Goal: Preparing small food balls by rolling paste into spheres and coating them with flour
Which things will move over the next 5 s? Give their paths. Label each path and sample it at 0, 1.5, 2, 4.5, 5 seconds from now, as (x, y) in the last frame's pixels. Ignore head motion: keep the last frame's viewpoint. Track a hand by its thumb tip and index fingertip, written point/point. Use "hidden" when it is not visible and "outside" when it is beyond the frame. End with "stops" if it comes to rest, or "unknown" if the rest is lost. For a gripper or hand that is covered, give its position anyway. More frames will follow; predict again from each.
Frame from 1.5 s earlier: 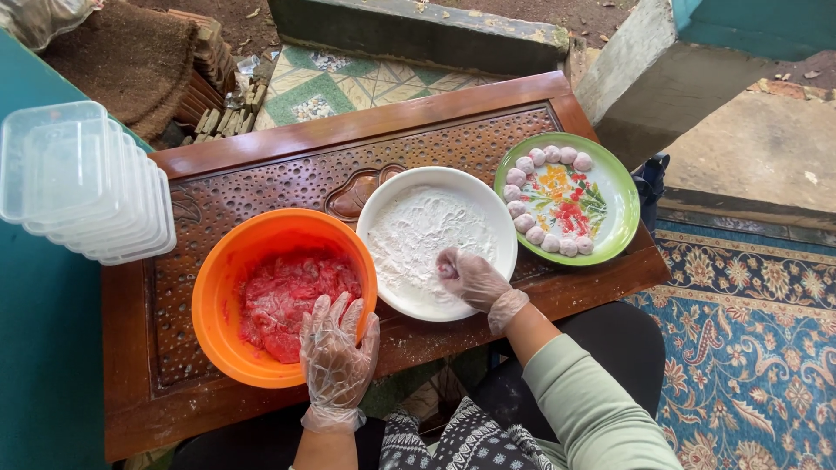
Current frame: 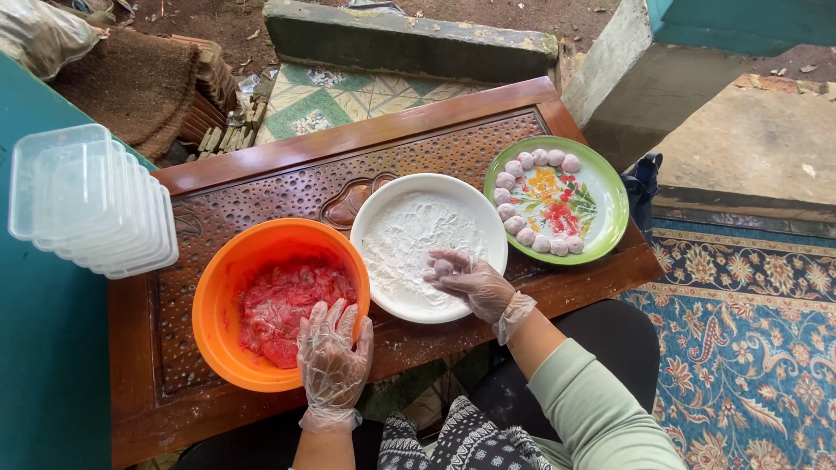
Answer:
flour-coated pink dough ball: (443, 268) (462, 268) (460, 267) (600, 228) (584, 237)
right hand: (439, 280)/(432, 255) (450, 265)/(448, 259) (448, 271)/(445, 260) (607, 223)/(603, 219) (595, 235)/(598, 227)

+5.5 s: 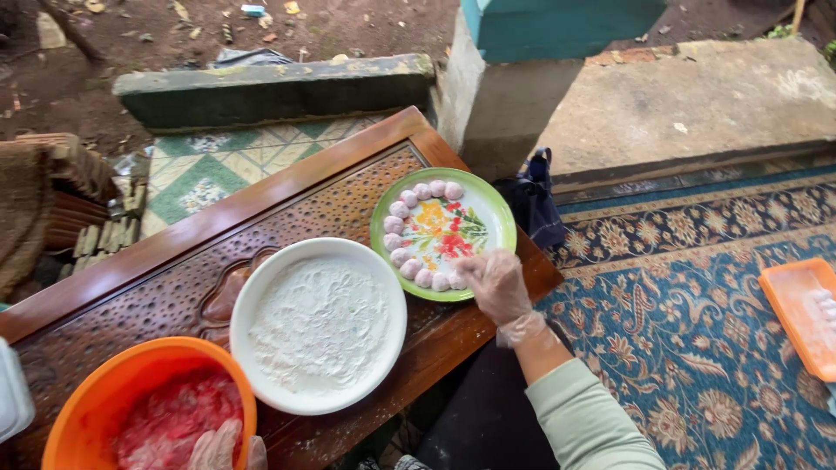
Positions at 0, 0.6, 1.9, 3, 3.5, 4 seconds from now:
small piece of red dough: hidden hidden (217, 428) (178, 447) (194, 439) (191, 451)
left hand: (255, 439)/(227, 427) (157, 464)/(130, 447) (216, 448)/(196, 417) (194, 440)/(199, 435) (210, 443)/(207, 438) (188, 469)/(190, 463)
right hand: (458, 267)/(459, 265) (254, 423)/(210, 418) (215, 439)/(214, 437) (165, 465)/(160, 447) outside/(158, 453) (192, 465)/(193, 453)

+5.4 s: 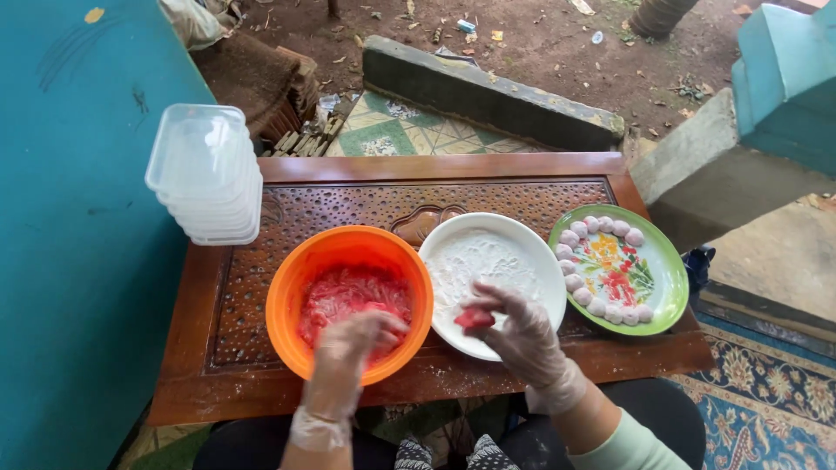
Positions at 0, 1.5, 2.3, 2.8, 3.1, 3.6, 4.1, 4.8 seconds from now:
small piece of red dough: (474, 319) (524, 356) (520, 352) (527, 342) (541, 342) (543, 370) (523, 358) (519, 358)
left hand: (374, 323)/(397, 331) (540, 369)/(535, 353) (499, 352)/(501, 361) (517, 362)/(520, 345) (560, 377)/(534, 333) (559, 389)/(539, 378) (528, 372)/(520, 357) (508, 362)/(510, 363)
right hand: (462, 335)/(475, 283) (527, 364)/(515, 351) (551, 336)/(544, 338) (552, 328)/(546, 326) (557, 357)/(544, 345) (545, 377)/(527, 367) (528, 359)/(522, 355) (533, 342)/(528, 345)

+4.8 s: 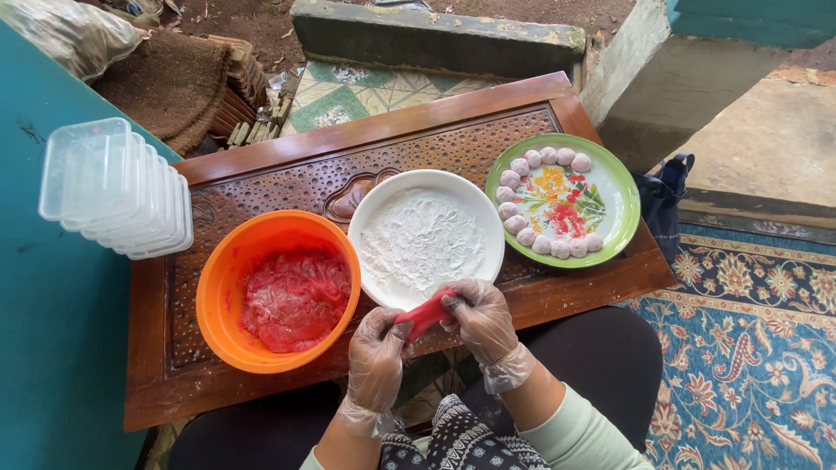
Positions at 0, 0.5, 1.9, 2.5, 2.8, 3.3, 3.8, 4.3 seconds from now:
small piece of red dough: (425, 315) (431, 315) (425, 297) (400, 312) (407, 312) (419, 307) (420, 300) (416, 294)
left hand: (407, 321)/(411, 322) (408, 322)/(408, 329) (405, 321)/(376, 276) (396, 318)/(394, 308) (416, 324)/(407, 306) (406, 313)/(404, 314) (391, 310)/(394, 305) (381, 304)/(386, 304)
right hand: (443, 296)/(437, 299) (454, 288)/(454, 304) (424, 307)/(425, 281) (424, 304)/(419, 272) (409, 321)/(408, 299) (436, 293)/(432, 295) (448, 275)/(443, 276) (454, 267)/(447, 266)

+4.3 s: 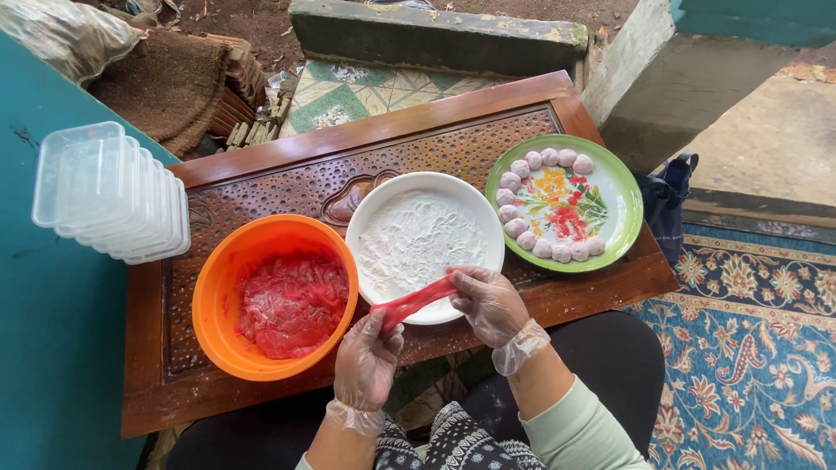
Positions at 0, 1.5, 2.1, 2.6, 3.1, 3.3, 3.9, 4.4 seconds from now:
small piece of red dough: (414, 302) (408, 323) (423, 324) (430, 317) (426, 305) (416, 310) (404, 327) (407, 328)
left hand: (379, 312)/(384, 311) (411, 340)/(417, 320) (414, 338)/(413, 326) (410, 334)/(406, 327) (416, 335)/(420, 309) (412, 333)/(419, 303) (376, 321)/(402, 302) (407, 347)/(404, 328)
right hand: (453, 274)/(446, 273) (407, 334)/(398, 305) (439, 307)/(426, 313) (450, 291)/(444, 299) (437, 296)/(445, 289) (405, 319)/(412, 314) (408, 328)/(401, 320) (412, 334)/(407, 306)

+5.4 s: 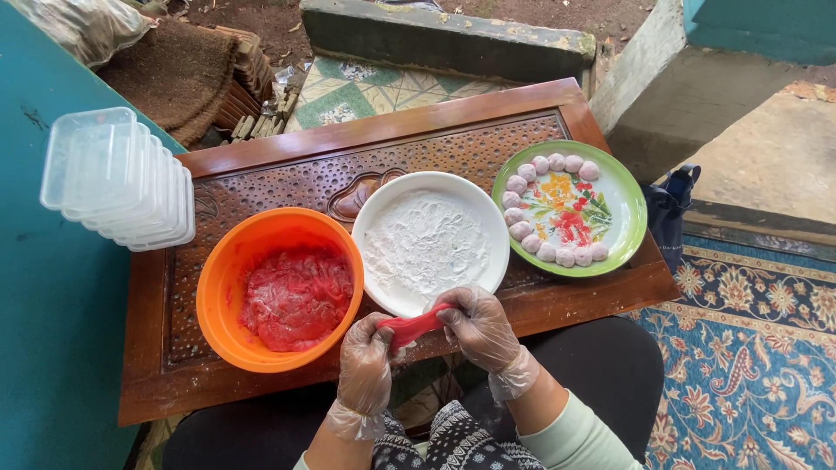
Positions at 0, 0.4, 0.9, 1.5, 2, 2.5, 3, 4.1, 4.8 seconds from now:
small piece of red dough: (415, 325) (420, 313) (422, 309) (404, 317) (422, 317) (413, 321) (417, 317) (432, 304) (412, 316)
left hand: (390, 322)/(397, 328) (395, 320)/(404, 309) (428, 335)/(431, 304) (407, 333)/(405, 312) (429, 340)/(418, 304) (424, 333)/(414, 320) (419, 332)/(416, 320) (397, 320)/(401, 314) (419, 322)/(422, 302)
right hand: (437, 308)/(435, 314) (444, 293)/(441, 293) (417, 322)/(428, 309) (411, 339)/(403, 315) (421, 325)/(418, 310) (421, 333)/(411, 311) (421, 318)/(411, 321) (466, 279)/(458, 288) (417, 324)/(407, 300)

